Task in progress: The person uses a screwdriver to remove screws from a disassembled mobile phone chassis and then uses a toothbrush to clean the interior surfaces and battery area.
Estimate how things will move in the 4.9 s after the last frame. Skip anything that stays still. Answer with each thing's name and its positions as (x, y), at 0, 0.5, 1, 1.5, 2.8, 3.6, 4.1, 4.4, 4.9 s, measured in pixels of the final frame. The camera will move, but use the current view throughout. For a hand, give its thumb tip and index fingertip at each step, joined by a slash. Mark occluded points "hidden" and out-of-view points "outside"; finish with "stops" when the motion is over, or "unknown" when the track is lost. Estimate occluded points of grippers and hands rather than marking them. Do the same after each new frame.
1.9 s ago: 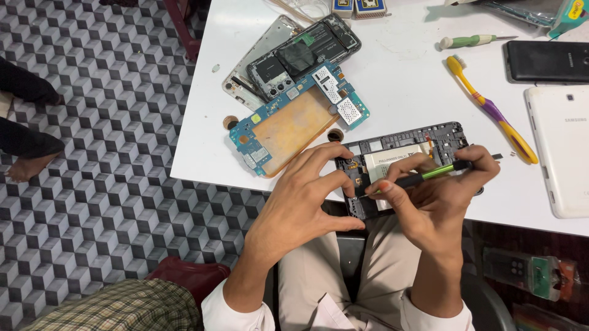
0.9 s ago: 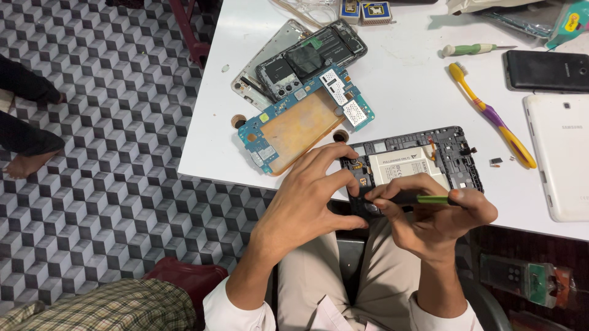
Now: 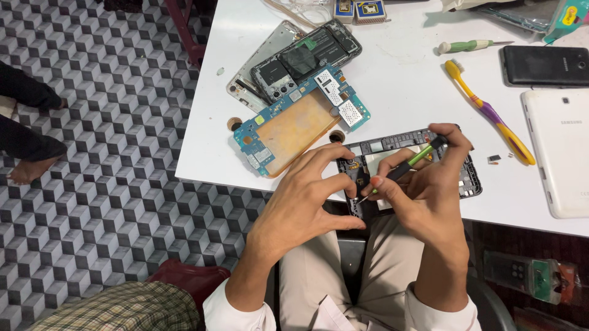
green and black screwdriver: (405, 166) (433, 168) (428, 167) (425, 165) (426, 165) (435, 163) (436, 165) (456, 167) (387, 198)
black tablet chassis with white battery: (408, 171) (407, 172) (411, 170) (411, 170) (412, 172) (414, 167) (424, 171) (416, 171) (417, 170)
left hand: (360, 227)/(347, 196) (357, 202)/(352, 192) (350, 195)/(349, 189) (343, 211)/(345, 206) (347, 206)/(351, 200) (348, 190)/(347, 177) (354, 187)/(349, 176) (380, 213)/(344, 149) (375, 213)/(345, 152)
right hand: (378, 178)/(426, 135) (409, 168)/(472, 126) (403, 168)/(461, 127) (400, 168)/(457, 127) (404, 168)/(456, 129) (409, 165)/(462, 127) (413, 163)/(469, 126) (426, 166)/(437, 152) (387, 207)/(368, 184)

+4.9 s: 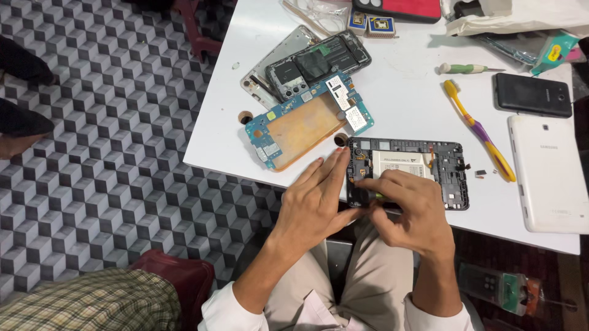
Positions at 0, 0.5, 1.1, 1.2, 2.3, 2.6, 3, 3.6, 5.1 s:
green and black screwdriver: (377, 197) (378, 195) (401, 193) (402, 187) (435, 173) (418, 174) (408, 175) (413, 173) (408, 165)
black tablet chassis with white battery: (407, 173) (409, 174) (408, 174) (408, 173) (410, 174) (409, 175) (412, 174) (413, 174) (411, 161)
left hand: (364, 211)/(342, 150) (367, 213)/(342, 149) (370, 211)/(347, 157) (370, 210)/(347, 159) (360, 211)/(354, 171) (360, 212)/(353, 174) (361, 211)/(356, 177) (361, 210)/(356, 183) (360, 205)/(353, 184)
right hand: (377, 205)/(361, 182) (377, 204)/(365, 185) (399, 200)/(407, 180) (413, 193)/(440, 171) (432, 178)/(442, 165) (412, 176)/(432, 164) (401, 178)/(422, 167) (406, 177)/(424, 166) (405, 170)/(417, 159)

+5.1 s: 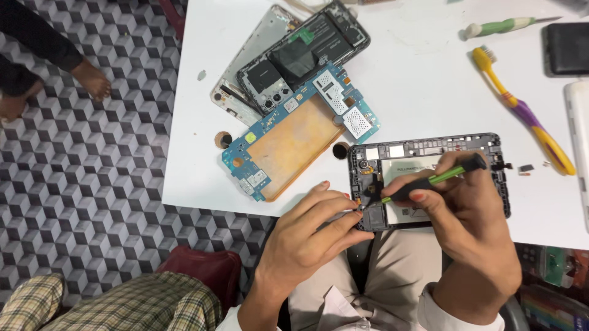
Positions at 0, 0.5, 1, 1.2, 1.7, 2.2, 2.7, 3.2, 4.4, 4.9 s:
green and black screwdriver: (425, 183) (426, 182) (433, 189) (439, 186) (432, 181) (433, 191) (430, 197) (432, 198) (430, 198) (427, 198)
black tablet chassis with white battery: (428, 181) (422, 174) (422, 174) (425, 182) (433, 195) (439, 205) (433, 200) stops
left hand: (368, 239)/(356, 215) (364, 233)/(351, 207) (365, 231)/(351, 207) (371, 239)/(362, 205) (378, 246)/(362, 221) (378, 253)/(356, 208) (377, 250)/(358, 208) (374, 250)/(358, 218) (373, 252)/(354, 197) (376, 250)/(359, 200)
right hand: (421, 189)/(436, 175) (420, 190)/(436, 174) (424, 201)/(435, 178) (424, 199)/(443, 182) (426, 188)/(449, 170) (426, 196)/(452, 186) (423, 204)/(450, 189) (422, 206)/(448, 193) (421, 206)/(448, 189) (418, 206)/(443, 195)

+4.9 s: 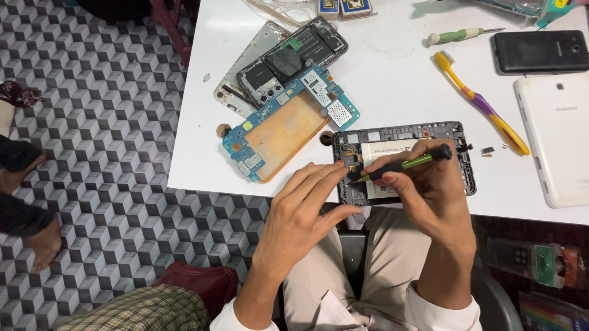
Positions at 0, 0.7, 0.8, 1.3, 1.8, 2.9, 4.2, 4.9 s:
green and black screwdriver: (399, 165) (398, 231) (404, 226) (405, 223) (490, 186) (480, 122) stops
yellow and purple toothbrush: (481, 103) (481, 103) (481, 103) (481, 103) (481, 103) (474, 95) (390, 220) (396, 211)
black tablet chassis with white battery: (403, 164) (404, 164) (405, 163) (405, 165) (406, 164) (408, 168) (401, 159) (395, 147)
left hand: (358, 212)/(342, 167) (351, 213)/(340, 165) (354, 212)/(340, 165) (354, 213)/(339, 167) (356, 210)/(342, 166) (357, 210)/(339, 172) (356, 205)/(336, 174) (368, 200)/(344, 170)
right hand: (393, 174)/(412, 162) (372, 226)/(373, 209) (377, 218)/(379, 206) (378, 209)/(377, 200) (510, 192)/(472, 177) (492, 112)/(493, 92) (402, 240)/(388, 205) (403, 230)/(394, 200)

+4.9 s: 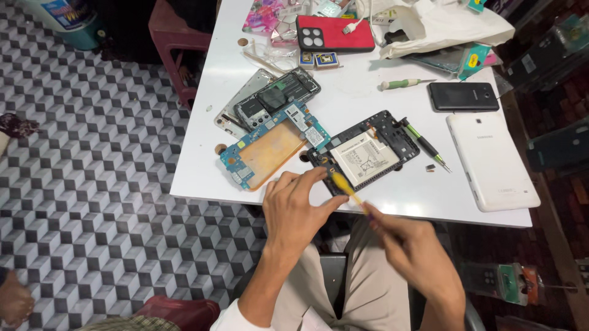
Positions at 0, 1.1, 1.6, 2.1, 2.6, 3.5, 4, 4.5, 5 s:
yellow and purple toothbrush: (370, 213) (366, 172) (357, 170) (369, 184) (368, 187) (371, 180) (378, 186) (379, 200) (385, 198)
black tablet chassis with white battery: (364, 154) (373, 141) (373, 142) (373, 142) (372, 143) (371, 143) (373, 143) (370, 142) (378, 145)
left hand: (344, 198)/(324, 172) (355, 192)/(309, 128) (350, 192)/(293, 125) (352, 190)/(292, 127) (349, 189)/(303, 126) (350, 189)/(302, 127) (351, 192)/(305, 128) (347, 191)/(302, 126) (335, 183)/(309, 129)
right hand: (374, 225)/(366, 201) (374, 185)/(364, 163) (368, 186)/(352, 164) (369, 191)/(357, 172) (370, 193)/(359, 173) (391, 192)/(374, 176) (388, 193)/(369, 179) (391, 211)/(376, 192) (397, 212)/(385, 193)

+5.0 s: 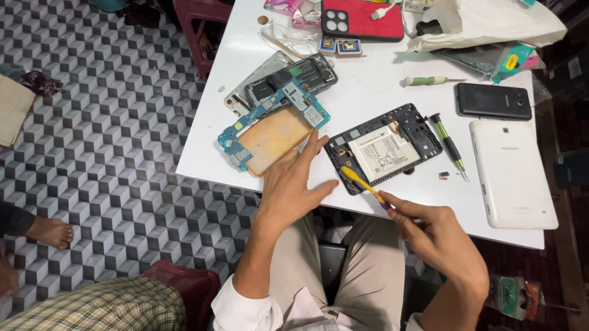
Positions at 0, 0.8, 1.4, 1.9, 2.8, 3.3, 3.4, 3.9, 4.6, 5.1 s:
yellow and purple toothbrush: (385, 204) (392, 213) (379, 200) (371, 198) (367, 195) (369, 198) (363, 197) (352, 177) (364, 176) (374, 192)
left hand: (334, 183)/(312, 126) (336, 159)/(318, 132) (343, 173)/(320, 134) (346, 181)/(318, 135) (345, 181)/(316, 139) (344, 185)/(318, 141) (345, 184)/(318, 141) (345, 183)/(315, 140) (344, 183)/(317, 142) (346, 191)/(323, 149)
right hand: (396, 218)/(386, 198) (401, 229)/(389, 215) (381, 218)/(381, 195) (375, 214)/(370, 182) (374, 211)/(370, 182) (370, 212)/(366, 181) (369, 208)/(361, 176) (361, 188)/(352, 160) (367, 188)/(362, 161) (374, 207)/(370, 181)

